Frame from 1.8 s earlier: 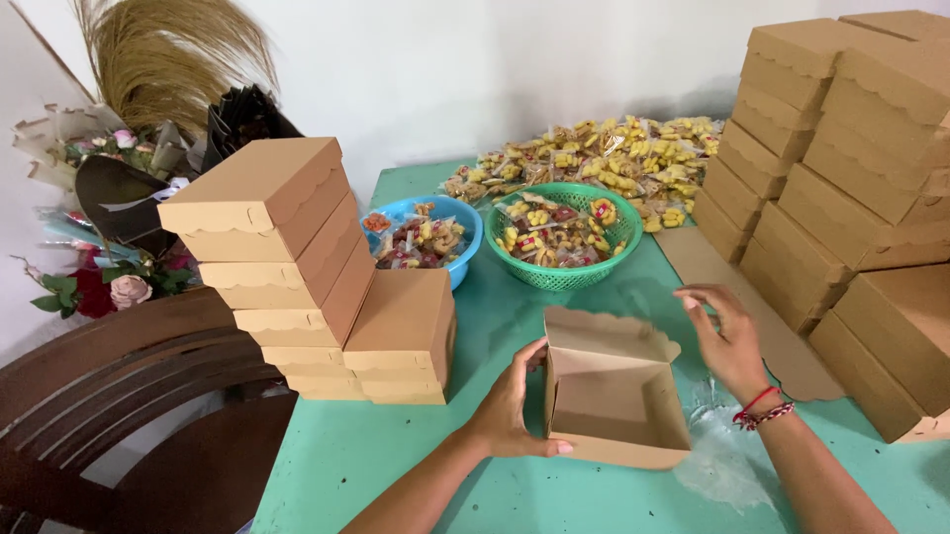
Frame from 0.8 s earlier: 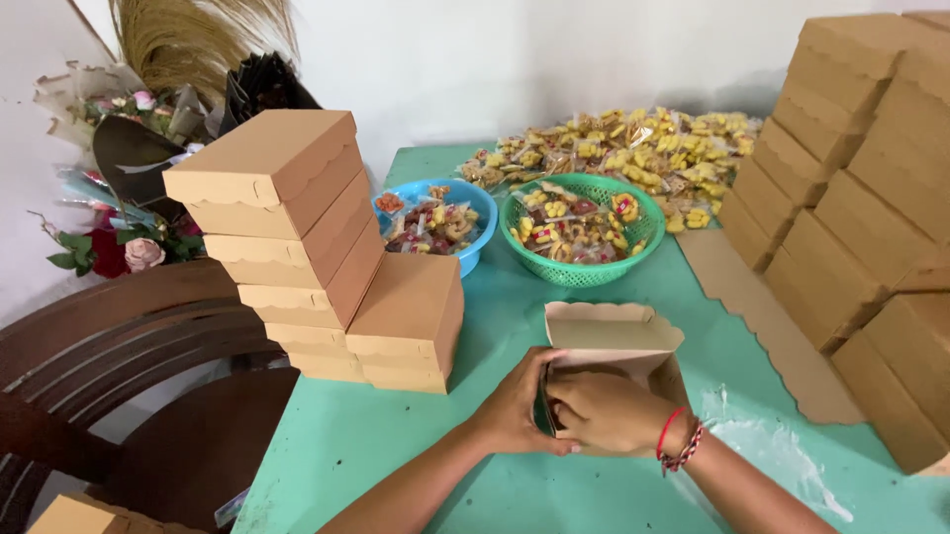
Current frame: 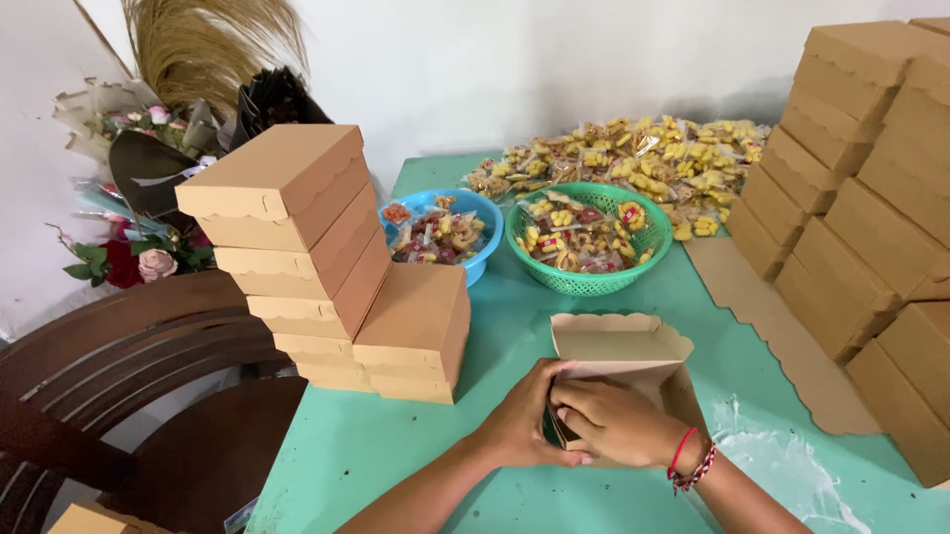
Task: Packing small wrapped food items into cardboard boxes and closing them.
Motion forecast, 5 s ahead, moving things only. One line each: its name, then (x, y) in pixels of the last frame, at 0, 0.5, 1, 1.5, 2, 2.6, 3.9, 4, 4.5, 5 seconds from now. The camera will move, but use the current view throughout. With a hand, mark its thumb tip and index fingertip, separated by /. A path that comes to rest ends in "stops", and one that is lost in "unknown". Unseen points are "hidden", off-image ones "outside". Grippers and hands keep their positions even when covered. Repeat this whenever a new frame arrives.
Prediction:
packet of yellow stick cookies: hidden hidden hidden hidden hidden hidden (614, 264) (613, 277) (605, 317) (618, 329)
left hand: (585, 460)/(577, 362) (579, 461)/(575, 362) (582, 459)/(557, 346) (582, 457)/(559, 345) (581, 457)/(557, 344) (575, 468)/(562, 346) stops
right hand: (565, 410)/(564, 422) (566, 426)/(564, 427) (554, 474)/(542, 410) (551, 467)/(539, 410) (552, 464)/(540, 409) (594, 300)/(577, 271) (635, 252)/(630, 244) (629, 263)/(625, 256) (621, 301)/(605, 291) (631, 306)/(621, 308)

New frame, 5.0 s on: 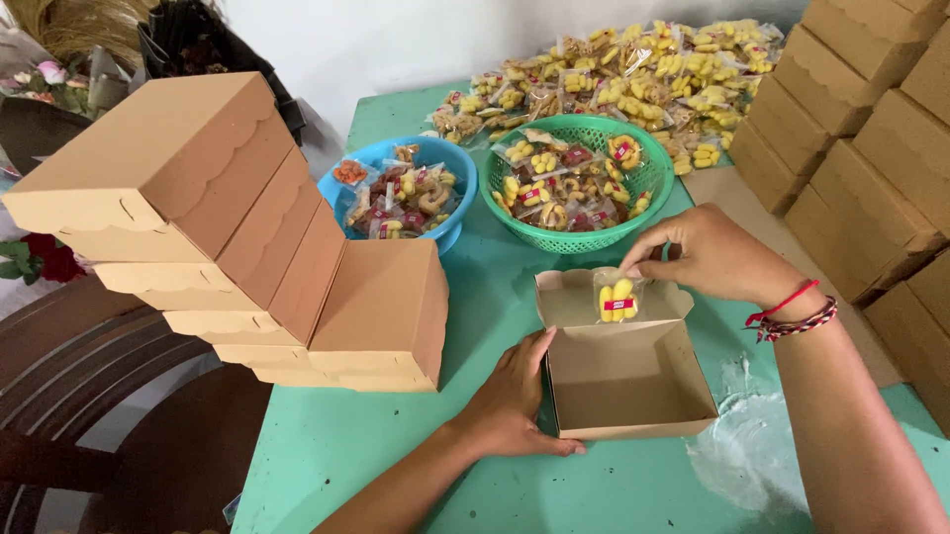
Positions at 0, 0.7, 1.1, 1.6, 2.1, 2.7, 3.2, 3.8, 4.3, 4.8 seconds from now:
packet of yellow stick cookies: (617, 300) (609, 341) (596, 364) (578, 384) (573, 393) (568, 391) stops
left hand: (580, 456)/(555, 327) (579, 454)/(553, 328) (578, 455)/(544, 328) (575, 451)/(534, 324) (575, 452)/(539, 330) (576, 452)/(543, 331) stops
right hand: (632, 271)/(621, 274) (622, 303)/(617, 315) (617, 325)/(615, 346) (588, 352)/(591, 355) (589, 383)/(586, 368) (585, 366)/(583, 375) (586, 364)/(580, 370) (581, 367)/(580, 373) (573, 369)/(568, 366) (581, 364)/(568, 358)

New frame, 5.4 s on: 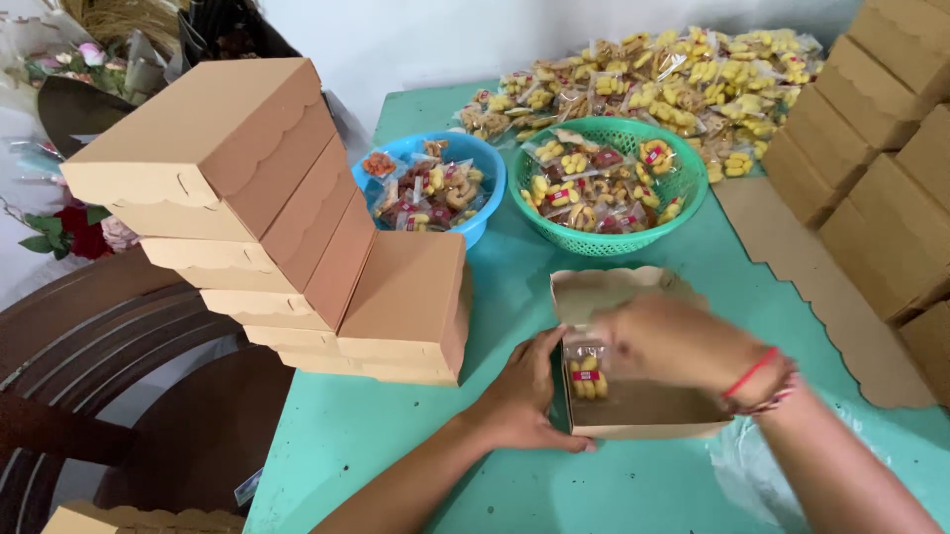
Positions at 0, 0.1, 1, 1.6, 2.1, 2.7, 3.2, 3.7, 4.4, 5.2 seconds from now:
cardboard box with scalloped lid: (638, 374) (639, 366) (632, 365) (637, 370) (640, 364) (629, 360) (633, 358) (632, 353) stops
packet with ring-shaped cookie: hidden hidden (592, 210) (647, 281) (632, 350) (620, 371) (622, 375) (625, 373) (622, 365) (623, 360)
left hand: (589, 451)/(563, 327) (589, 453)/(563, 326) (585, 454)/(568, 328) (590, 453)/(572, 328) (593, 448)/(569, 327) (593, 449)/(567, 328) (594, 449)/(567, 327) (598, 439)/(553, 323) (594, 433)/(547, 319) (590, 432)/(544, 314)
right hand: (606, 361)/(622, 359) (626, 314)/(641, 313) (604, 215)/(599, 206) (674, 291)/(681, 297) (661, 358)/(646, 350) (643, 387)/(649, 393) (633, 392)/(640, 390) (627, 369)/(638, 367) (629, 363)/(639, 364) (650, 201)/(638, 189)

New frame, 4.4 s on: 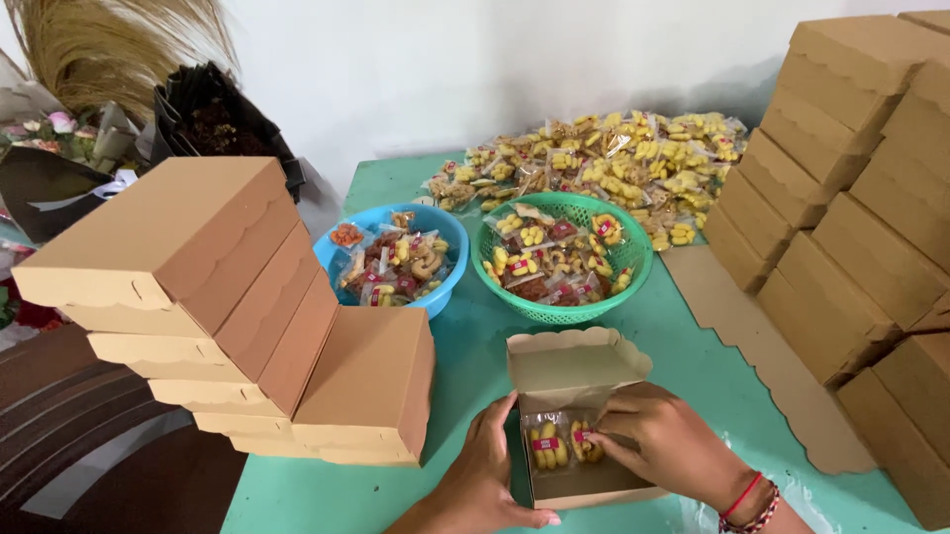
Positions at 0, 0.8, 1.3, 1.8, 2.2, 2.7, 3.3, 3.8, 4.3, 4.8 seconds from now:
packet of orange snacks: hidden hidden hidden (527, 282) (541, 265) (573, 259) (598, 263) (594, 351) (614, 449) (622, 438)
right hand: (589, 439)/(600, 439) (601, 277)/(590, 265) (554, 266)/(550, 274) (545, 277)/(550, 276) (579, 256)/(577, 254) (610, 237)/(602, 235) (610, 260)/(619, 244) (610, 335)/(606, 291) (629, 426)/(587, 408) (648, 433)/(606, 418)

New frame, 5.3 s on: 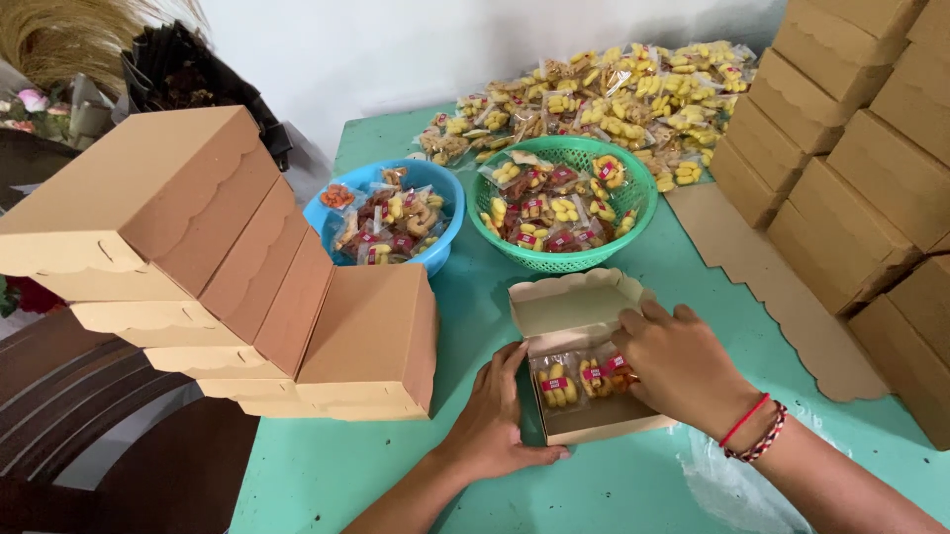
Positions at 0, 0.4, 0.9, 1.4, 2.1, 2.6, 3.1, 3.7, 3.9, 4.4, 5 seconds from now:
cardboard box with scalloped lid: (594, 366) (595, 367) (595, 367) (600, 369) (611, 395) (607, 378) (593, 370) (593, 366) (590, 351) (584, 341) (575, 338)
packet of orange snacks: (617, 371) (620, 373) (620, 372) (649, 399) (649, 399) (649, 399) (649, 399) hidden hidden hidden hidden
left hand: (567, 458)/(526, 343) (567, 459)/(527, 343) (567, 459)/(524, 342) (565, 457)/(520, 342) (556, 491)/(517, 345) (551, 468)/(504, 340) (543, 435)/(506, 335) (549, 415)/(512, 325) (544, 390)/(503, 321) (535, 378)/(504, 321) (502, 355)/(499, 324)
right hand: (636, 376)/(628, 348) (642, 358)/(643, 376) (630, 361)/(636, 368) (639, 335)/(640, 323) (667, 313)/(669, 312) (684, 332)/(658, 305) (667, 334)/(650, 318) (661, 332)/(642, 323) (663, 329)/(639, 315) (656, 312)/(630, 300) (644, 328)/(631, 296)

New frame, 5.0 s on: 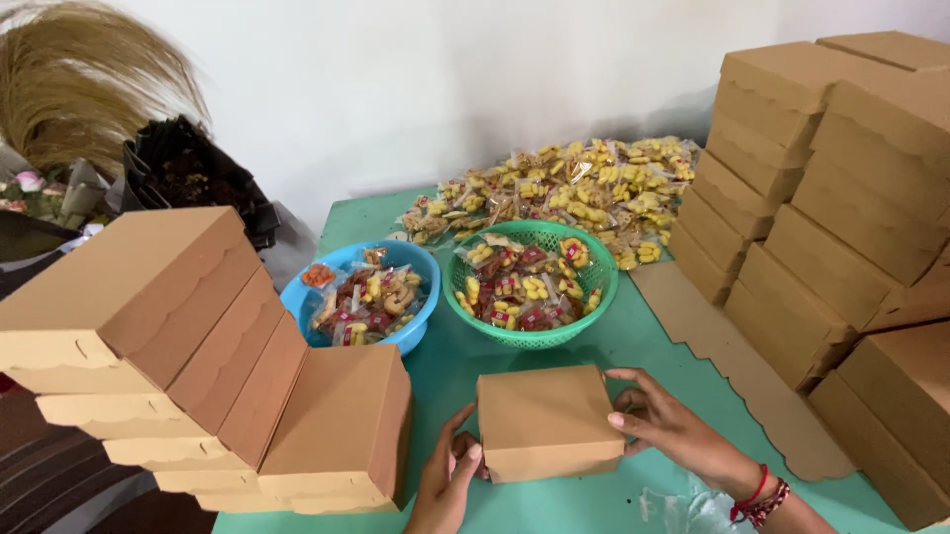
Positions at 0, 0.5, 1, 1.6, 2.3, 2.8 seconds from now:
cardboard box with scalloped lid: (546, 421) (539, 417) (537, 414) (538, 416) (545, 445) (542, 445)
left hand: (474, 440)/(473, 405) (480, 442)/(470, 406) (474, 442)/(472, 413) (479, 448)/(457, 406) (504, 489)/(459, 403) (538, 506)/(468, 412)
right hand: (611, 411)/(599, 376) (606, 425)/(593, 382) (607, 423)/(590, 384) (601, 430)/(579, 382) (592, 510)/(595, 369) (574, 495)/(585, 377)

